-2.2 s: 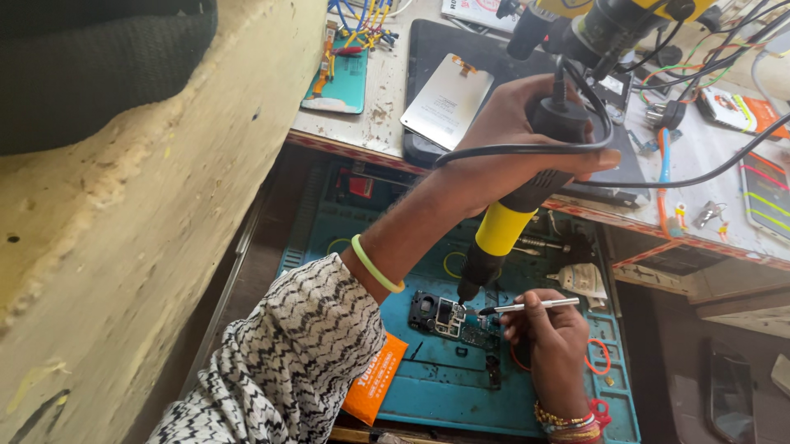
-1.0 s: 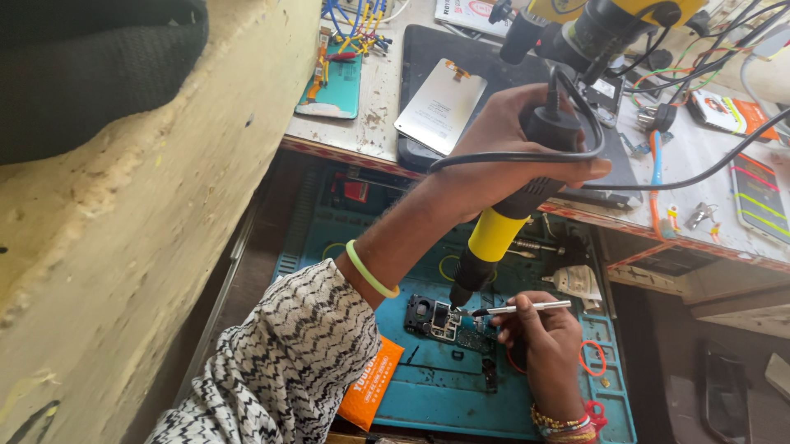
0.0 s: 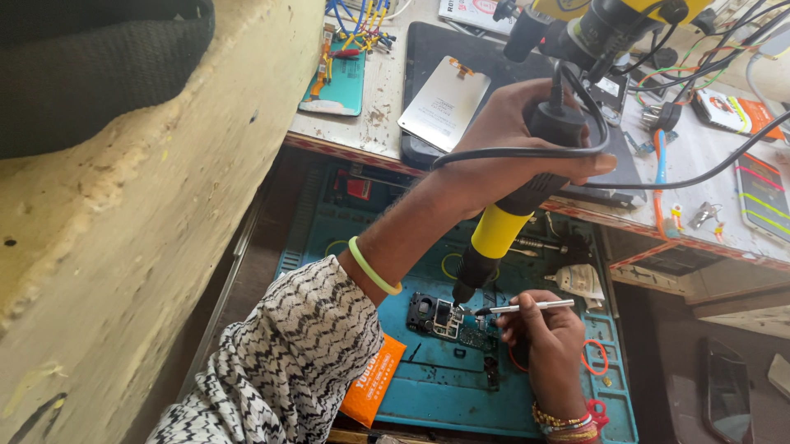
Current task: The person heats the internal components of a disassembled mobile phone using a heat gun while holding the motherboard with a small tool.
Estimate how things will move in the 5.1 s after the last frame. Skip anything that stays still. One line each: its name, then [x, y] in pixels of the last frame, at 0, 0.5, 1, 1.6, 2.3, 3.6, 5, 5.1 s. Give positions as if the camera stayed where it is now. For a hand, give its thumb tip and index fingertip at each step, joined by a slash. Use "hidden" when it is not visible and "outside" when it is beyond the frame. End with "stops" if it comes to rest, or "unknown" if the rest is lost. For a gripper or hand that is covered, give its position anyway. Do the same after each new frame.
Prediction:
silver precision knife: [518, 308] [522, 308] [524, 308] [529, 309] [500, 374] [490, 370] [483, 367] [483, 367]
right hand: [527, 297]/[515, 303] [530, 295]/[517, 303] [534, 296]/[522, 302] [541, 298]/[525, 305] [493, 371]/[489, 359] [486, 375]/[482, 360] [481, 383]/[472, 368] [481, 382]/[472, 365]

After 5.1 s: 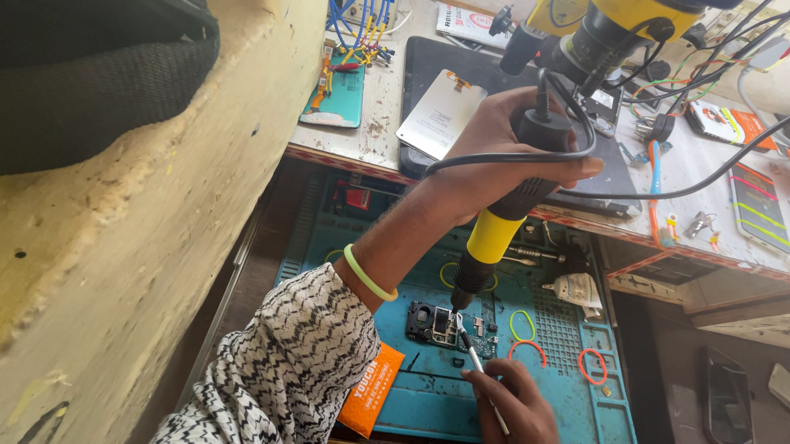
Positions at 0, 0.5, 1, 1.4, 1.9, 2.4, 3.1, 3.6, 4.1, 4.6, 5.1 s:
silver precision knife: [481, 375] [488, 385] [494, 383] [494, 381] [496, 381] [499, 376] stops
right hand: [480, 389]/[470, 373] [482, 394]/[475, 382] [490, 390]/[482, 376] [489, 387]/[484, 373] [490, 386]/[483, 372] [491, 379]/[488, 361] stops

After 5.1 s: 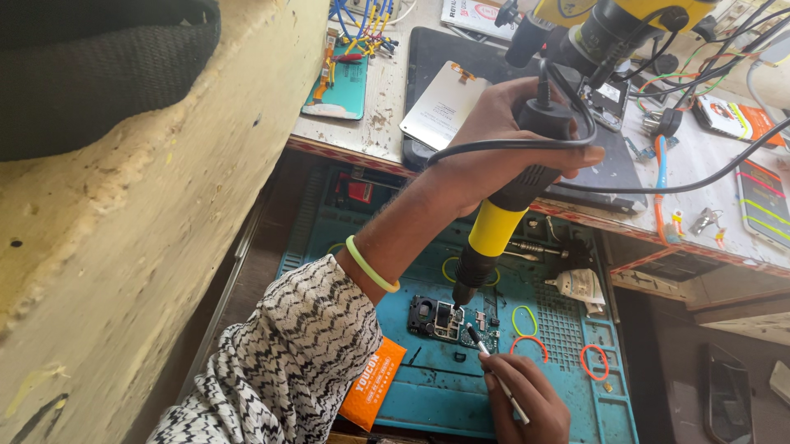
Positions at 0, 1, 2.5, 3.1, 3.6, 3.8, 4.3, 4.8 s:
silver precision knife: [495, 371] [493, 370] [492, 370] [496, 371] [514, 376] [526, 372] [525, 375] [538, 373]
left hand: [594, 161]/[580, 124] [591, 161]/[577, 122] [591, 161]/[577, 124] [592, 164]/[578, 129] [596, 163]/[580, 132] [602, 172]/[584, 139] [606, 161]/[584, 135] [603, 158]/[579, 132]
right hand: [490, 375]/[486, 357] [489, 375]/[485, 356] [488, 375]/[485, 358] [492, 374]/[489, 356] [504, 373]/[503, 357] [526, 369]/[521, 358] [523, 376]/[518, 364] [547, 372]/[534, 365]

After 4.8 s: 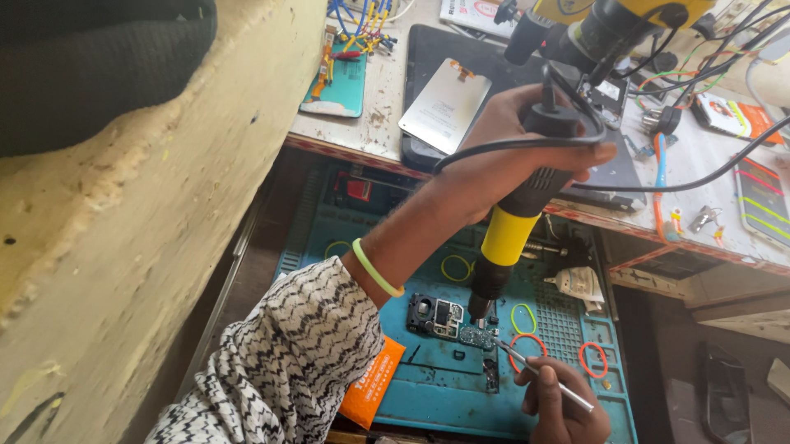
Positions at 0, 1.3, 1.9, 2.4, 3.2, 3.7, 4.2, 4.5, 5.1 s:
silver precision knife: [539, 372] [551, 376] [565, 379] [551, 378] [532, 358] [511, 365] [509, 372] [508, 372] [511, 364]
left hand: [605, 157]/[581, 130] [602, 155]/[581, 131] [602, 141]/[577, 114] [603, 168]/[585, 137] [601, 174]/[583, 138] [614, 186]/[595, 149] [616, 183]/[595, 150] [608, 183]/[591, 149] [605, 162]/[586, 125]
right hand: [548, 371]/[535, 364] [562, 366]/[545, 362] [579, 369]/[559, 364] [562, 366]/[546, 367] [549, 361]/[531, 349] [524, 376]/[509, 356] [520, 377]/[503, 360] [518, 377]/[502, 359] [522, 371]/[507, 352]

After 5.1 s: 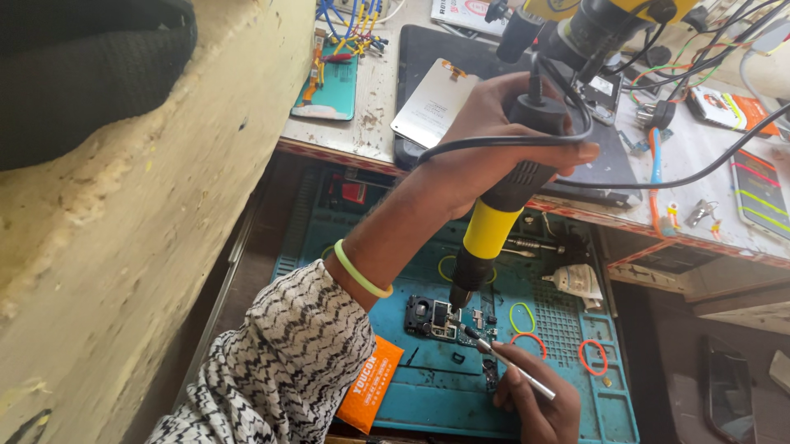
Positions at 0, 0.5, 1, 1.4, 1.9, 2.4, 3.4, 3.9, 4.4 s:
left hand: [588, 156]/[569, 120] [588, 173]/[569, 136] [592, 177]/[573, 141] [592, 175]/[571, 139] [595, 175]/[580, 137] [588, 164]/[570, 126] [587, 162]/[567, 121] [590, 160]/[568, 124] [595, 161]/[576, 126]

